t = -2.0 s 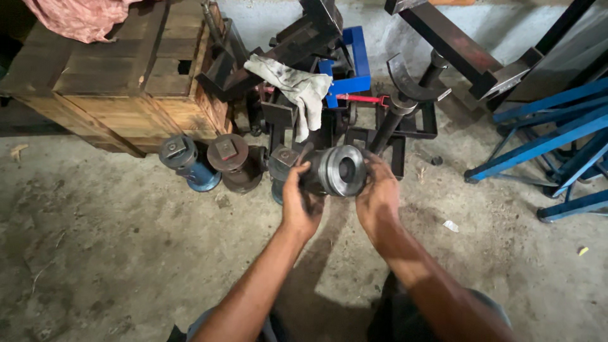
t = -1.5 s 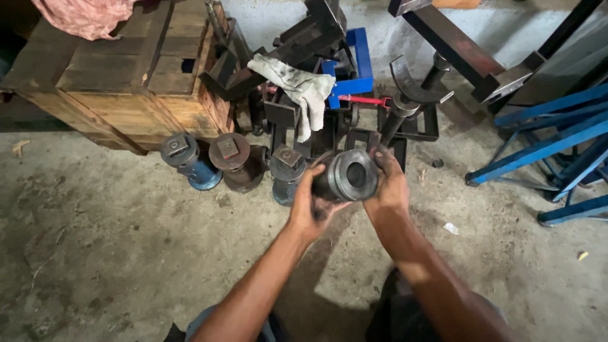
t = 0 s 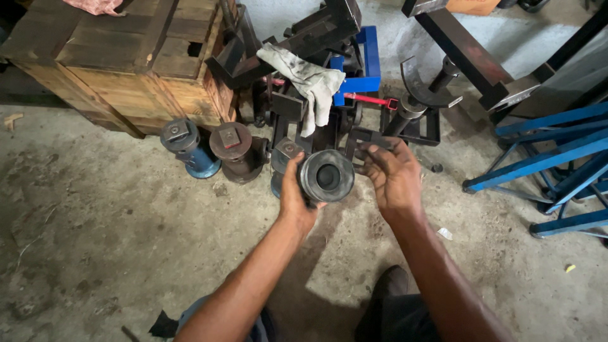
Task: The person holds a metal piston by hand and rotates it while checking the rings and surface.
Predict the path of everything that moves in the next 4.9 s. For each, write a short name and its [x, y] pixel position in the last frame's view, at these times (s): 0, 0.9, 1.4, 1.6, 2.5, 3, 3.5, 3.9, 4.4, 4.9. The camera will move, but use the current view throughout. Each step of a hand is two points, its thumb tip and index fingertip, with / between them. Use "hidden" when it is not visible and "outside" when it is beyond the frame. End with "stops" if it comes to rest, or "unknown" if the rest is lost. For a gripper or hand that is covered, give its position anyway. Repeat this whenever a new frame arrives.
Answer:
right hand: [374, 148]/[377, 141] [341, 166]/[341, 157] [333, 173]/[334, 169] [343, 167]/[341, 159] [342, 165]/[339, 159] [337, 171]/[336, 167] [334, 169]/[332, 164] [334, 172]/[332, 165] [334, 170]/[330, 162] [338, 162]/[335, 155]

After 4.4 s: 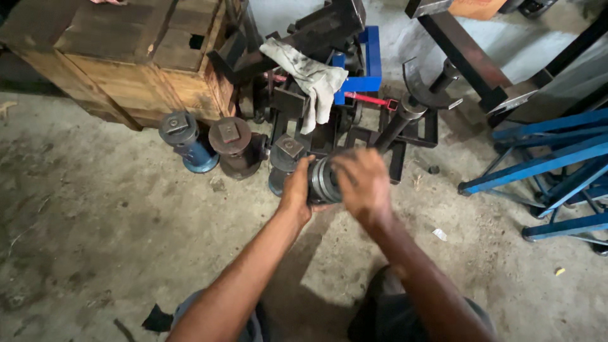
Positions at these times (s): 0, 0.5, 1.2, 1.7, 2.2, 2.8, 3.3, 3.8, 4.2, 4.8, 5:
right hand: [338, 168]/[335, 160] [342, 161]/[340, 154] [351, 163]/[352, 154] [340, 169]/[341, 161] [344, 164]/[344, 156] [343, 161]/[343, 153] [340, 171]/[339, 163] [346, 162]/[344, 152] [344, 166]/[343, 157] [348, 161]/[348, 153] [341, 173]/[341, 165]

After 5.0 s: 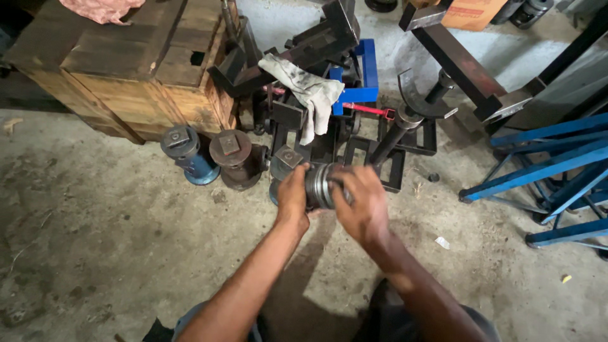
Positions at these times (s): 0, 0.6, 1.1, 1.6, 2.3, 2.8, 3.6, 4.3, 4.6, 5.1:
small dark piece of sandpaper: hidden hidden hidden hidden [368, 167] [361, 162] [342, 171] [356, 167] [352, 171] hidden
right hand: [336, 183]/[335, 176] [336, 179]/[339, 175] [343, 174]/[343, 167] [339, 182]/[337, 175] [372, 161]/[367, 157] [377, 161]/[373, 161] [335, 184]/[341, 162] [351, 172]/[349, 164] [346, 172]/[347, 164] [339, 182]/[334, 172]

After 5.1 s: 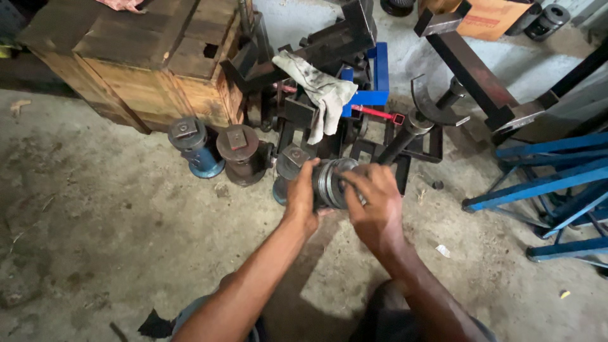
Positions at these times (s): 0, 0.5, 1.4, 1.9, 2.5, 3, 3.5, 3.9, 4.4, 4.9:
right hand: [350, 182]/[346, 171] [350, 181]/[343, 168] [346, 179]/[343, 170] [351, 173]/[346, 162] [343, 182]/[339, 171] [349, 179]/[343, 167] [343, 193]/[338, 181] [348, 183]/[345, 171] [345, 187]/[341, 172] [336, 196]/[334, 186]

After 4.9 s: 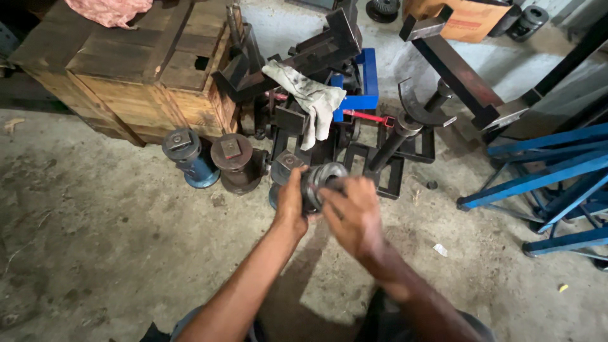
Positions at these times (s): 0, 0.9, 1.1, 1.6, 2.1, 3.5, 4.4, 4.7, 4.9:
left hand: [299, 169]/[311, 169] [298, 170]/[306, 168] [294, 171]/[303, 168] [297, 170]/[307, 167] [303, 173]/[311, 173] [306, 173]/[319, 178] [300, 173]/[311, 173] stops
right hand: [327, 201]/[325, 191] [335, 187]/[332, 178] [330, 191]/[328, 184] [331, 196]/[329, 188] [336, 186]/[333, 179] [333, 198]/[325, 193] [345, 185]/[342, 176] [342, 185]/[339, 176] [336, 194]/[333, 185]

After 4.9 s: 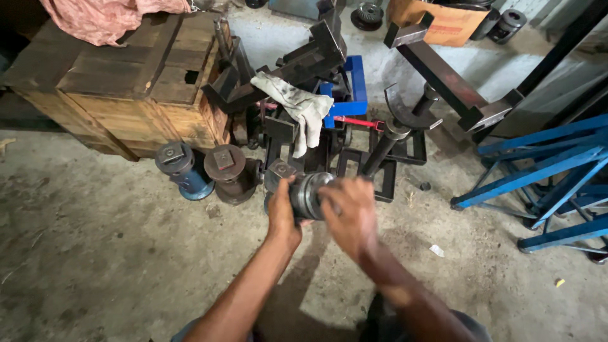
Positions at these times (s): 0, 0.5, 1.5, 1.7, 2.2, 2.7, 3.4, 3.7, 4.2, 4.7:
left hand: [288, 177]/[299, 178] [286, 178]/[295, 176] [287, 177]/[295, 177] [284, 178]/[291, 175] [285, 179]/[293, 176] [282, 178]/[292, 174] [288, 179]/[296, 172] [289, 180]/[297, 173] [286, 176]/[293, 174] [281, 174]/[288, 170]
right hand: [326, 197]/[323, 189] [331, 189]/[326, 177] [333, 185]/[328, 174] [327, 191]/[323, 181] [331, 184]/[327, 179] [328, 188]/[325, 179] [330, 187]/[327, 180] [333, 182]/[332, 174] [348, 174]/[344, 169] [354, 170]/[347, 161]

